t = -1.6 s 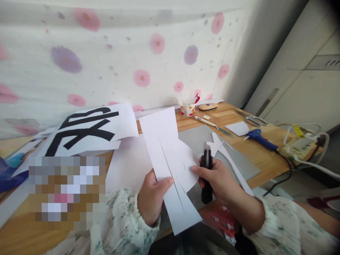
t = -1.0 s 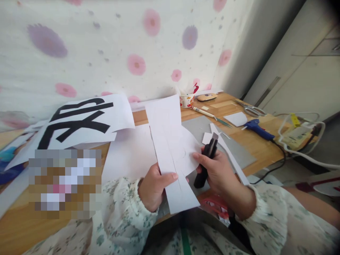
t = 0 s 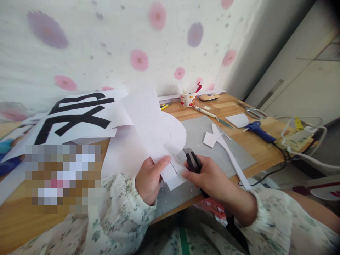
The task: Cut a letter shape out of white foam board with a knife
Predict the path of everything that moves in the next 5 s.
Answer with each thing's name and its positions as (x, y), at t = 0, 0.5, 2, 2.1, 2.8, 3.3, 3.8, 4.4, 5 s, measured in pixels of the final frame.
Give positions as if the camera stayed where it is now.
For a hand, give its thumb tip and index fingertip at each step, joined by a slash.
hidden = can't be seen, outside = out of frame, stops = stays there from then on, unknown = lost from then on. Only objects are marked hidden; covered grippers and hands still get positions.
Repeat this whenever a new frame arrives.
white foam board letter piece: (159, 135) (165, 128) (170, 149) (170, 149) (167, 149) (166, 148) (167, 146) (168, 143) (167, 146)
black utility knife: (195, 169) (201, 171) (204, 165) (204, 165) (204, 166) (204, 167) (203, 167) (204, 166) (207, 165)
wedge-shaped white foam offcut: hidden hidden (186, 199) (186, 199) (184, 196) (183, 196) (179, 193) (178, 188) hidden
left hand: (172, 155)/(173, 152) (172, 175)/(175, 158) (181, 170)/(183, 166) (181, 170)/(184, 165) (180, 171)/(178, 166) (176, 171)/(180, 164) (176, 169)/(180, 166) (177, 168)/(178, 169) (173, 167)/(173, 169)
right hand: (182, 173)/(187, 172) (185, 172)/(192, 170) (188, 157)/(199, 168) (188, 158)/(199, 168) (185, 161)/(197, 171) (185, 161)/(196, 170) (186, 160)/(197, 170) (186, 159)/(197, 169) (188, 159)/(198, 168)

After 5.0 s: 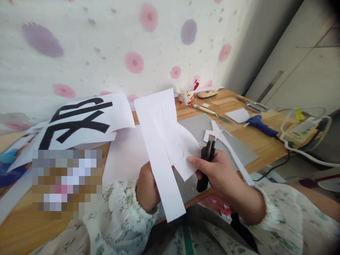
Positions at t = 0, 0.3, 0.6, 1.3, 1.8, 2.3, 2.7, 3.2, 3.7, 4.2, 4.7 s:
white foam board letter piece: (165, 147) (165, 147) (166, 148) (159, 157) (159, 156) (159, 155) (182, 145) (180, 142) (180, 145) (182, 145) (189, 149)
black utility knife: (206, 164) (207, 164) (208, 164) (206, 165) (203, 164) (203, 165) (219, 153) (217, 142) (215, 134) (209, 143) (232, 141)
wedge-shaped white foam offcut: hidden hidden hidden hidden (177, 188) (177, 187) (162, 176) (163, 174) (164, 173) stops
left hand: (173, 167)/(173, 169) (168, 163)/(170, 165) (173, 169)/(172, 162) (178, 173)/(175, 165) (177, 169)/(180, 158) (177, 169)/(182, 160) (158, 149)/(158, 144) (180, 179)/(189, 159) (184, 174)/(189, 156) (164, 154)/(166, 141) (160, 156)/(168, 153)
right hand: (187, 158)/(198, 167) (188, 159)/(200, 167) (189, 159)/(200, 168) (187, 167)/(200, 171) (184, 166)/(198, 172) (184, 165)/(196, 170) (203, 145)/(211, 146) unknown

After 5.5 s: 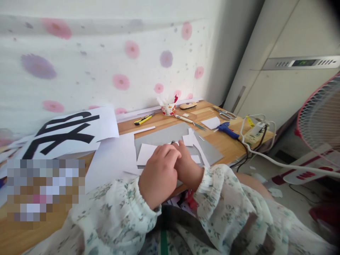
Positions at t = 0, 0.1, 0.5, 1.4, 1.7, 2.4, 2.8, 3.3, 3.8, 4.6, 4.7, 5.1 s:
black utility knife: (174, 144) (175, 144) (169, 160) (203, 143) (194, 144) (201, 149) (200, 149) (198, 154) (199, 162) (204, 142) (196, 141) (181, 135)
left hand: (171, 172)/(185, 167) (176, 173)/(190, 172) (197, 184)/(201, 182) (172, 180)/(172, 161) (172, 180)/(174, 162) (171, 180)/(178, 164) (171, 180)/(178, 163) (173, 182)/(178, 163) (174, 181)/(178, 163) stops
right hand: (170, 156)/(168, 160) (170, 156)/(170, 160) (171, 153)/(171, 156) (185, 142)/(188, 142) (182, 144)/(182, 139) (183, 148)/(183, 145) (183, 148)/(182, 146) (182, 151)/(182, 150) (182, 156)/(184, 156) (186, 143)/(185, 140) (181, 144)/(179, 141) (173, 145)/(170, 143)

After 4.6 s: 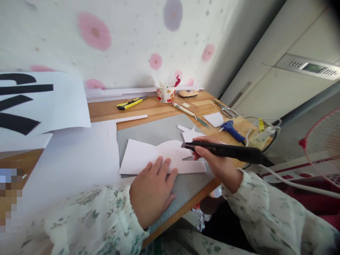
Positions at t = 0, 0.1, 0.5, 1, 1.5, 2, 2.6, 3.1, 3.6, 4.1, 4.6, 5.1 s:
black utility knife: (223, 151) (212, 148) (185, 134) (177, 134) (177, 135) (178, 135) (179, 135) (183, 132) (188, 131) (193, 132) (201, 134) (205, 138)
right hand: (195, 148)/(193, 142) (188, 148)/(185, 143) (175, 148)/(171, 144) (170, 150)/(166, 146) (170, 150)/(166, 147) (170, 151)/(166, 148) (172, 150)/(167, 146) (175, 147)/(173, 144) (178, 146)/(176, 143) (181, 146)/(182, 144) (187, 146)/(188, 145) (185, 148)/(180, 143)

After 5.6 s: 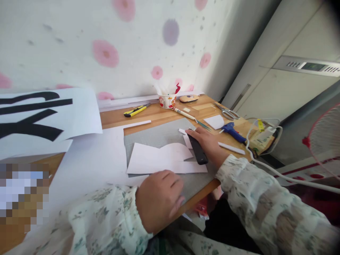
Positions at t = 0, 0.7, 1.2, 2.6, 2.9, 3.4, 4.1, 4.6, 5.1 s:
white foam board letter piece: (165, 158) (163, 154) (167, 155) (156, 162) (156, 166) (156, 171) (155, 171) (162, 181) (163, 173)
left hand: (181, 196)/(181, 188) (167, 202)/(171, 181) (159, 187)/(164, 174) (159, 175)/(161, 173) (164, 188)/(162, 190) (161, 185)/(159, 183) (164, 188)/(161, 180) (167, 203)/(169, 189) (168, 192)/(168, 185)
right hand: (193, 137)/(185, 132) (176, 173)/(168, 143) (176, 151)/(174, 137) (166, 176)/(169, 157) (165, 179)/(168, 158) (168, 187)/(164, 168) (171, 188)/(163, 170) (172, 185)/(167, 177) (169, 175)/(165, 167)

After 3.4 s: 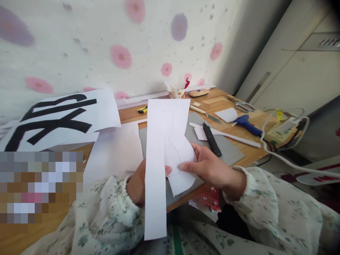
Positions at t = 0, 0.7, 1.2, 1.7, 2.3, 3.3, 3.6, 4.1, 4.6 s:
white foam board letter piece: (168, 157) (167, 157) (173, 166) (174, 159) (161, 151) (161, 158) (162, 155) (161, 154) (165, 154)
left hand: (173, 168)/(171, 167) (175, 169)/(173, 164) (178, 181)/(180, 172) (179, 173)/(179, 168) (168, 160)/(166, 164) (173, 167)/(171, 169) (173, 167)/(170, 168) (172, 168)/(174, 163) (174, 168)/(174, 166)
right hand: (179, 169)/(175, 154) (181, 170)/(174, 156) (182, 166)/(178, 161) (180, 159)/(176, 154) (171, 175)/(166, 160) (180, 163)/(177, 155) (182, 164)/(180, 156) stops

